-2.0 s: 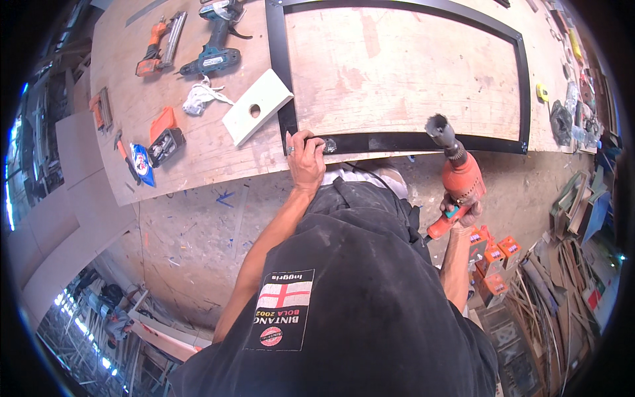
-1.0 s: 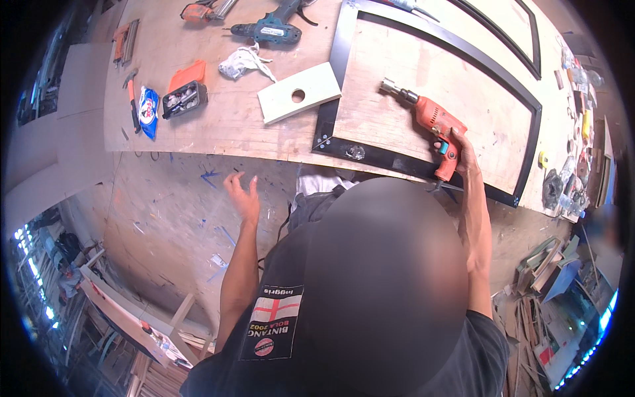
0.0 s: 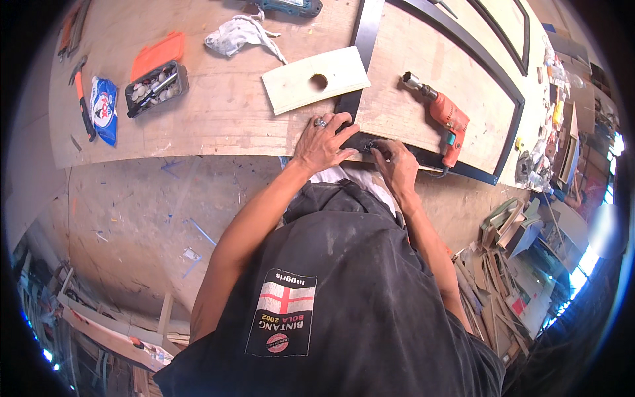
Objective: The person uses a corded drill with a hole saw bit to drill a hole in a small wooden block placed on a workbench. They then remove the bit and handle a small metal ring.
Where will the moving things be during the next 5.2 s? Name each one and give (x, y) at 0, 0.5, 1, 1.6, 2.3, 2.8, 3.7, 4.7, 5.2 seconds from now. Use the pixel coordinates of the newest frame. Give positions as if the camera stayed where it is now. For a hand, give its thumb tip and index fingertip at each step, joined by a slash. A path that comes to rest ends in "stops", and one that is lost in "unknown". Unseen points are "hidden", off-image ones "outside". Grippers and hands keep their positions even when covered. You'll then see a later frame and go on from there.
left hand: (351, 153)/(356, 128) (352, 152)/(356, 130) (353, 152)/(356, 130) (352, 152)/(355, 130) (353, 151)/(357, 130) (352, 152)/(356, 127) (355, 172)/(364, 140) (347, 160)/(349, 146) (343, 160)/(351, 142)
right hand: (375, 151)/(378, 144) (376, 148)/(376, 144) (376, 150)/(380, 144) (372, 145)/(380, 146) (376, 149)/(383, 147) (390, 149)/(397, 132) (399, 197)/(403, 187) (417, 223)/(416, 215) (430, 179)/(432, 171)

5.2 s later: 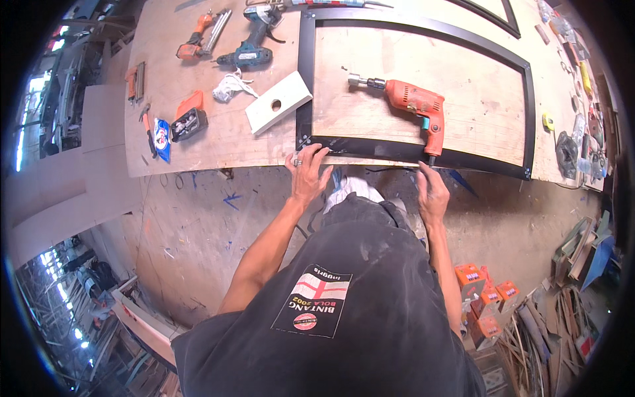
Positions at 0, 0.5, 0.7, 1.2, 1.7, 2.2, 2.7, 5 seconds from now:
orange corded drill: (414, 99) (414, 99) (414, 99) (414, 99) (414, 99) (417, 99) (419, 98) (436, 263)
metal hole saw bit: (354, 80) (354, 80) (354, 80) (354, 80) (354, 80) (357, 80) (361, 79) (461, 228)
left hand: (329, 169)/(326, 150) (334, 161)/(326, 140) (335, 159)/(327, 141) (335, 160)/(327, 139) (334, 151)/(324, 136) (328, 158)/(321, 136) (329, 154)/(324, 138) (479, 267)/(467, 269)
right hand: (419, 176)/(420, 166) (349, 159)/(351, 147) (349, 159)/(352, 147) (353, 148)/(354, 141) (384, 137)/(388, 130) (427, 114)/(438, 115) (427, 111)/(432, 112) (438, 260)/(428, 255)

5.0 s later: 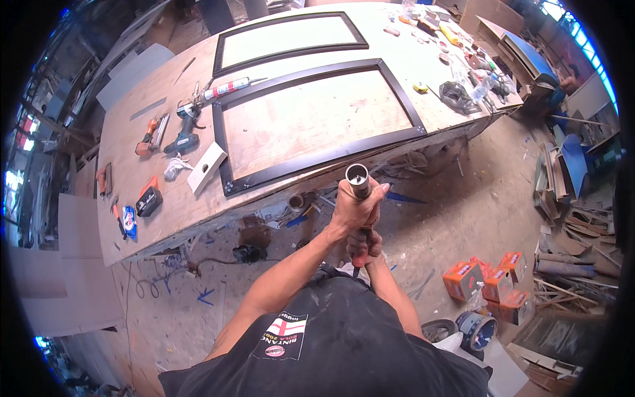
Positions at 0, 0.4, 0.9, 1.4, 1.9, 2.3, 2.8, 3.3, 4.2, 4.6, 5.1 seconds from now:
orange corded drill: (361, 220) (367, 217) (383, 201) (368, 245) (352, 265) (337, 268) (321, 265) (323, 271) (260, 269) (184, 217) (172, 195)
metal hole saw bit: (357, 177) (360, 171) (323, 147) (325, 176) (308, 195) (300, 196) (274, 201) (276, 214) (186, 222) (165, 255) (161, 241)
left hand: (387, 186)/(380, 198) (389, 184)/(384, 192) (367, 162)/(368, 167) (349, 192)/(348, 208) (334, 226)/(327, 236) (327, 231)/(321, 239) (308, 219)/(302, 234) (314, 236)/(303, 248) (176, 234)/(183, 219) (168, 257)/(168, 253) (166, 243)/(161, 240)
right hand: (376, 231)/(364, 232) (378, 230)/(364, 225) (373, 225)/(378, 206) (366, 262)/(378, 242) (356, 282)/(356, 251) (353, 275)/(351, 253) (344, 270)/(334, 245) (340, 267)/(332, 248) (303, 278)/(282, 248) (217, 233)/(207, 202) (194, 213)/(188, 183)

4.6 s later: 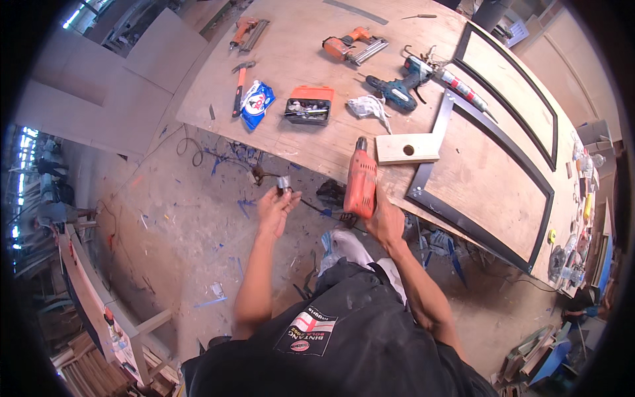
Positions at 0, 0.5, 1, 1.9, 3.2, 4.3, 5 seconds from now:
orange corded drill: (361, 185) (355, 141) (346, 145) (584, 260) stops
metal hole saw bit: (284, 184) (291, 166) (315, 141) (408, 160) (547, 318) (564, 297) (572, 280)
left hand: (290, 193)/(288, 185) (299, 176)/(291, 164) (322, 152)/(318, 140) (413, 177)/(414, 157) (544, 324)/(547, 321) (565, 299)/(564, 296) (573, 283)/(574, 274)
right hand: (365, 216)/(382, 181) (345, 165)/(365, 133) (350, 178)/(362, 142) (429, 252)/(450, 242) (443, 359)/(436, 363) (560, 309)/(560, 308) (572, 286)/(574, 283)

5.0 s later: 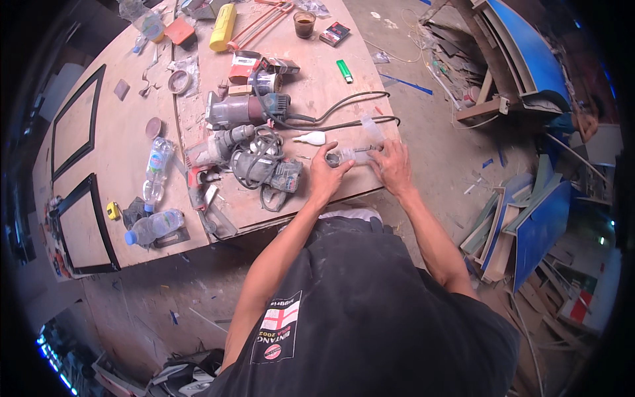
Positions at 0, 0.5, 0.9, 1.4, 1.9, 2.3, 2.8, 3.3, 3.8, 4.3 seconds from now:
metal hole saw bit: (333, 159) (341, 155) (350, 151) (356, 146) (347, 141) (332, 144) (317, 126) (322, 136) (331, 142) (333, 144)
small hex key: hidden hidden hidden hidden hidden (379, 161) (365, 156) (343, 150) stops
left hand: (350, 161)/(335, 142) (356, 162)/(344, 147) (360, 159)/(349, 146) (364, 156)/(351, 145) (362, 147)/(347, 142) (321, 135)/(336, 133) (304, 128)/(320, 120) (307, 136)/(328, 126) (319, 141)/(336, 128) (326, 143)/(338, 132)
right hand: (372, 163)/(371, 152) (362, 154)/(359, 150) (362, 142)/(364, 142) (367, 133)/(371, 132) (351, 120)/(351, 117) (378, 154)/(372, 147) (368, 160)/(364, 151) (348, 152)/(346, 150) (348, 150)/(348, 152) (348, 149)/(349, 157)

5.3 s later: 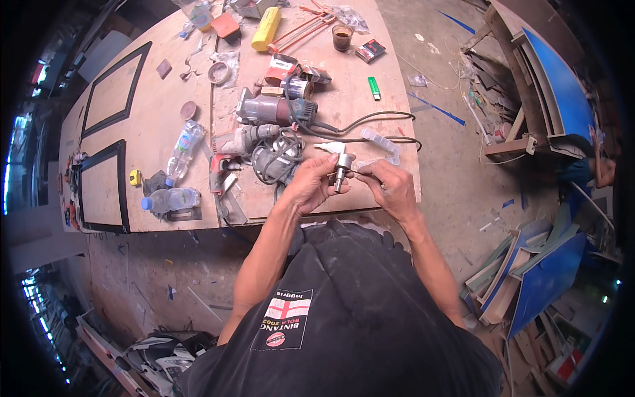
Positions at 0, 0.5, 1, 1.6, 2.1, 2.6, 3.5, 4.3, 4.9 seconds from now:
metal hole saw bit: (343, 163) (348, 167) (346, 165) (348, 167) (347, 169) (343, 166) (363, 174) (357, 170) (354, 167)
small hex key: (355, 173) (360, 161) (348, 182) (361, 171) (358, 169) (351, 182) hidden (369, 181) (364, 178)
left hand: (334, 155)/(351, 161) (340, 158)/(354, 163) (345, 161)/(349, 155) (341, 161)/(353, 159) (342, 166)/(353, 164) (341, 159)/(343, 156) (359, 182)/(365, 158) (358, 175)/(351, 151) (351, 164)/(350, 152)
right hand: (363, 176)/(363, 169) (364, 166)/(361, 153) (351, 188)/(353, 174) (370, 176)/(366, 171) (360, 172)/(363, 167) (356, 188)/(356, 181) (379, 165)/(369, 170) (372, 184)/(369, 176) (368, 180)/(368, 173)

